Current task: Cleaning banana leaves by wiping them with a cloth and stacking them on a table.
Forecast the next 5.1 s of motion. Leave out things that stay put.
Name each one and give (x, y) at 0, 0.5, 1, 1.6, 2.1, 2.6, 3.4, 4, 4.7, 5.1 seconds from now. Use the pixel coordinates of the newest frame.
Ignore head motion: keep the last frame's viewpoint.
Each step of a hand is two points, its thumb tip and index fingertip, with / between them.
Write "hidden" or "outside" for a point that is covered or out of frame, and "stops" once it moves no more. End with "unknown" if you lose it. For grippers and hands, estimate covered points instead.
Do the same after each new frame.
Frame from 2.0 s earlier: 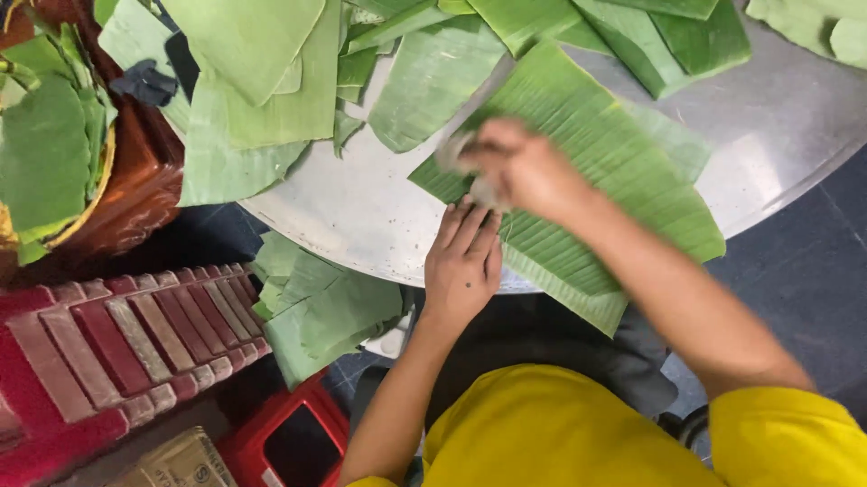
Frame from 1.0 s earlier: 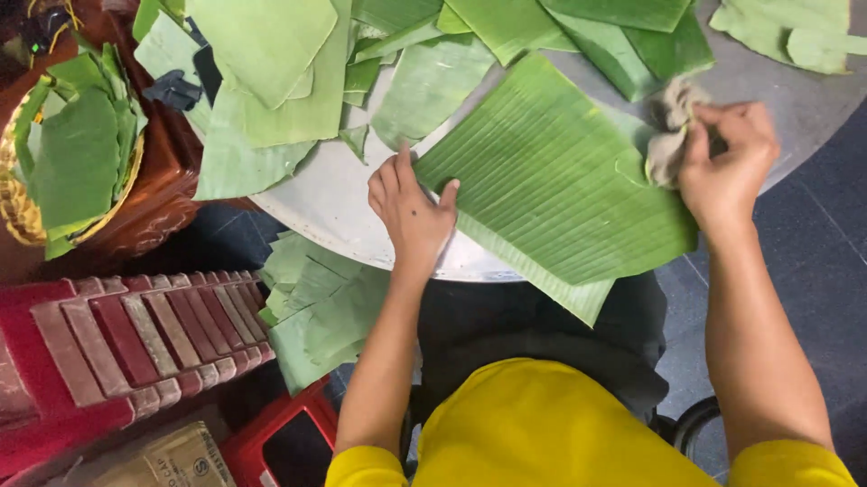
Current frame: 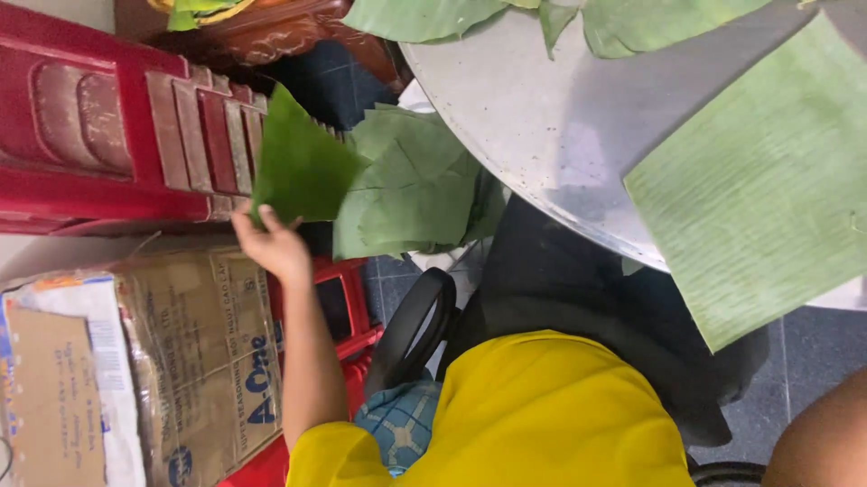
grey-brown wiping cloth: outside (783, 180) (642, 169) (797, 27) (713, 108) outside (645, 130) (670, 246) outside (780, 163)
dark green ribbed banana leaf piece: (301, 165) (421, 204) stops
square banana leaf piece with pale underside: (765, 183) (765, 183) (765, 183) (765, 183) (765, 183) (765, 183) (765, 183) (765, 183) (806, 120) (813, 128)
left hand: (261, 210)/(257, 204) (403, 189)/(408, 176) (659, 234)/(657, 222) (654, 223)/(668, 212) (653, 210)/(671, 186) (641, 196)/(646, 185) (620, 175)/(642, 137) (613, 176)/(642, 127) (687, 272)/(683, 259) (697, 273)/(708, 260)
right hand: (833, 168)/(829, 158) (813, 191)/(806, 158) (659, 177)/(638, 170) (783, 56)/(801, 24) (694, 152)/(716, 110) (864, 30)/(851, 35) (656, 153)/(652, 153) (694, 260)/(672, 253) outside (798, 215)/(788, 205)

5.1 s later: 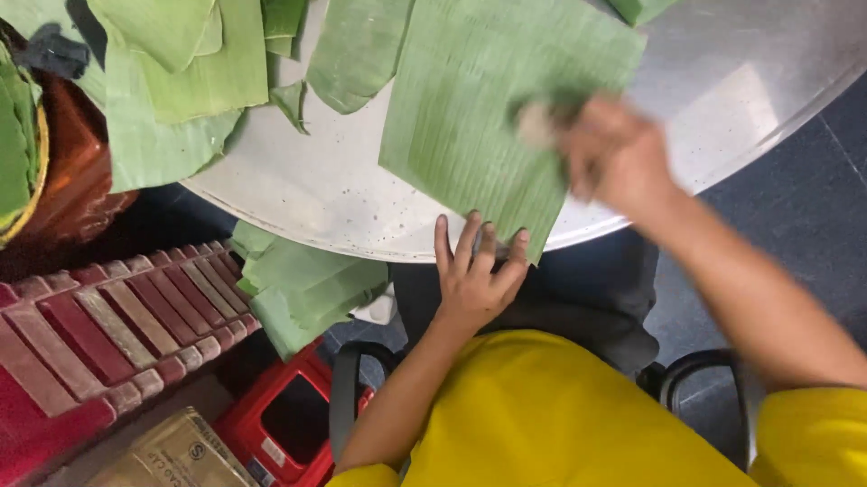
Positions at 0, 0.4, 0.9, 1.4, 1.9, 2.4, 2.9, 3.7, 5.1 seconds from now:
grey-brown wiping cloth: (542, 124) (514, 179) (532, 131) (531, 92) (560, 10) outside outside (437, 221) (431, 245)
square banana leaf piece with pale underside: (508, 101) (508, 101) (508, 101) (508, 101) (508, 101) (508, 101) (508, 101) (515, 125) (485, 144)
left hand: (526, 254)/(526, 241) (519, 258)/(518, 253) (514, 256)/(513, 255) (512, 257)/(511, 256) (512, 264)/(511, 261) (507, 270)/(512, 259) (511, 269)/(515, 256) (411, 217)/(409, 203) (466, 277)/(468, 263)
right hand: (581, 156)/(565, 156) (529, 200)/(525, 199) (556, 148)/(551, 146) (566, 112)/(566, 114) (591, 60)/(583, 60) (571, 31)/(556, 28) outside (480, 230)/(472, 242) (472, 246)/(472, 247)

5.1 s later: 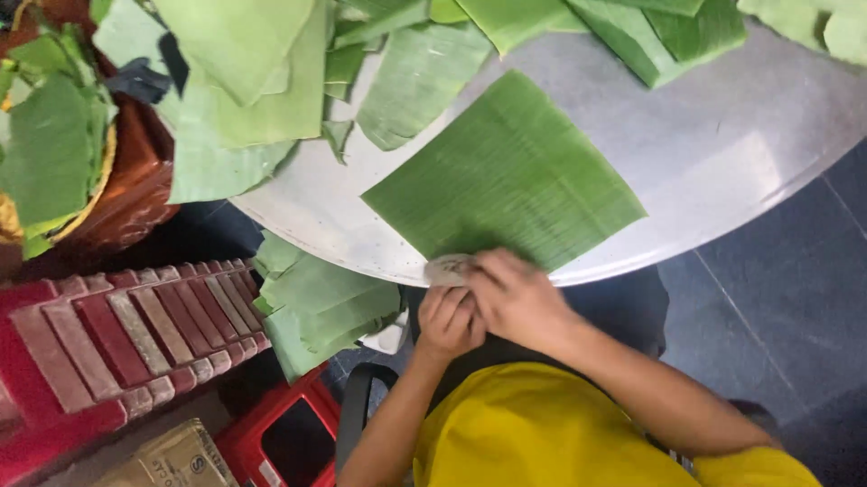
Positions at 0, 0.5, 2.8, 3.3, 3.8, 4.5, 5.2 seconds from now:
grey-brown wiping cloth: (450, 271) (542, 195) (702, 120) stops
square banana leaf piece with pale underside: (505, 183) (322, 301) stops
bunch of pale and dark banana leaf pieces: hidden hidden hidden outside outside outside (466, 86)
left hand: (481, 303)/(483, 290) (497, 291)/(503, 288) (251, 315)/(216, 325) (431, 231)/(405, 201) (425, 228)/(410, 205) (427, 225)/(411, 200) (430, 216)/(411, 188)
right hand: (489, 274)/(489, 275) (534, 223)/(518, 214) (777, 30)/outside outside outside outside (519, 54)/outside

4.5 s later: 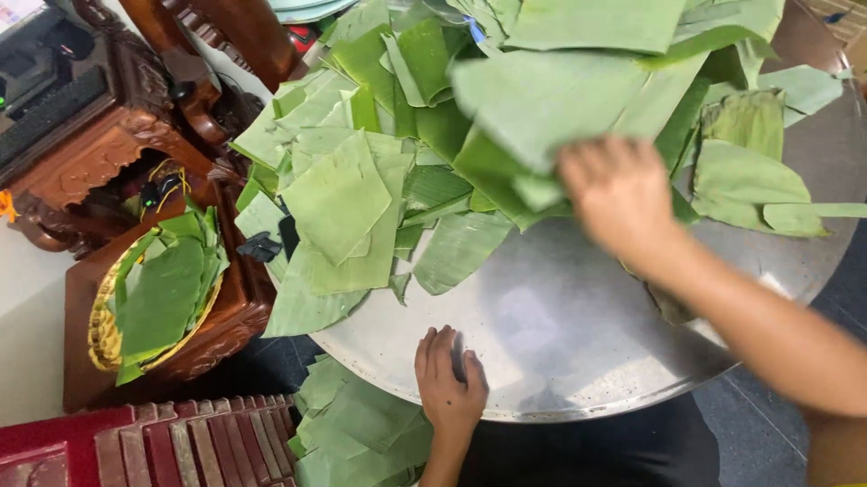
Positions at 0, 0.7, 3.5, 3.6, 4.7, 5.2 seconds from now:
bunch of pale and dark banana leaf pieces: (562, 122) (494, 247) (526, 195) stops
bunch of rounded and square banana leaf pieces: hidden hidden outside outside (426, 234) (426, 234)
square dull green banana leaf piece: hidden hidden hidden hidden outside (489, 277)
left hand: (467, 353)/(454, 332) (469, 346)/(454, 323) (463, 350)/(442, 329) (463, 350)/(442, 329) (461, 354)/(437, 336) (477, 360)/(444, 332)
right hand: (575, 156)/(558, 151) (532, 226)/(546, 176) outside outside outside (582, 299)/(557, 305)

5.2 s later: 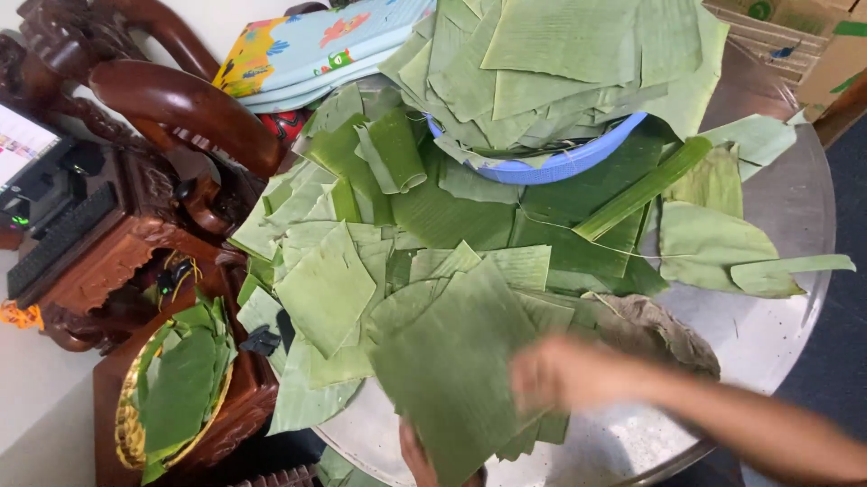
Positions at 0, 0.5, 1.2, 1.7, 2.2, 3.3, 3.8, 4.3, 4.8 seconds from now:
grey-brown wiping cloth: (657, 335) (657, 335) (657, 335) (640, 319) (644, 298) (559, 316) (533, 337) (518, 431) (493, 406)
square dull green banana leaf piece: (461, 368) (408, 419) stops
pale ribbed banana leaf piece: (569, 34) (544, 45) (472, 367) (473, 379) (486, 359) stops
left hand: (465, 446)/(429, 421) outside/(417, 473) (411, 460)/(414, 434) (480, 485)/(483, 463) (534, 466)/(521, 444) (556, 471)/(491, 404) (549, 469)/(496, 417) (553, 479)/(488, 404) (540, 478)/(529, 460)
right hand: (553, 382)/(530, 389) (576, 93)/(561, 44) (578, 426)/(531, 411) (623, 363)/(599, 333) (665, 318)/(658, 316) (572, 350)/(580, 342) (527, 386)/(529, 380) (528, 455)/(537, 457) (503, 433)/(501, 431)

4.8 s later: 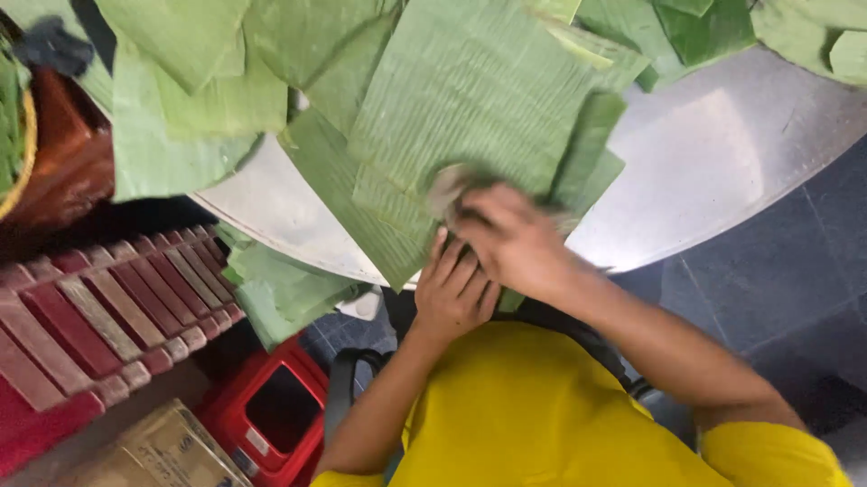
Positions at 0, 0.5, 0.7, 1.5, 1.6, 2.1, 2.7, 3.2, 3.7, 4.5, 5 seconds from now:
grey-brown wiping cloth: (458, 193) (449, 180) (507, 83) (484, 57) outside outside (379, 123) outside (445, 74) (527, 35) (430, 170)
left hand: (505, 275)/(496, 256) (493, 269)/(495, 258) (495, 264)/(498, 252) (444, 216)/(435, 201) (444, 217)/(435, 202) (439, 213)/(431, 203) (443, 212)/(435, 200) (445, 208)/(432, 186) (450, 196)/(404, 153) (447, 195)/(406, 149) (446, 194)/(415, 159)
right hand: (472, 227)/(470, 225) (485, 204)/(482, 204) (519, 113)/(527, 116) (527, 92)/(509, 87) (546, 45)/(539, 53) (499, 44)/(486, 51) (397, 133)/(404, 142) outside (457, 117)/(442, 75) (453, 215)/(435, 170) (468, 214)/(454, 168)

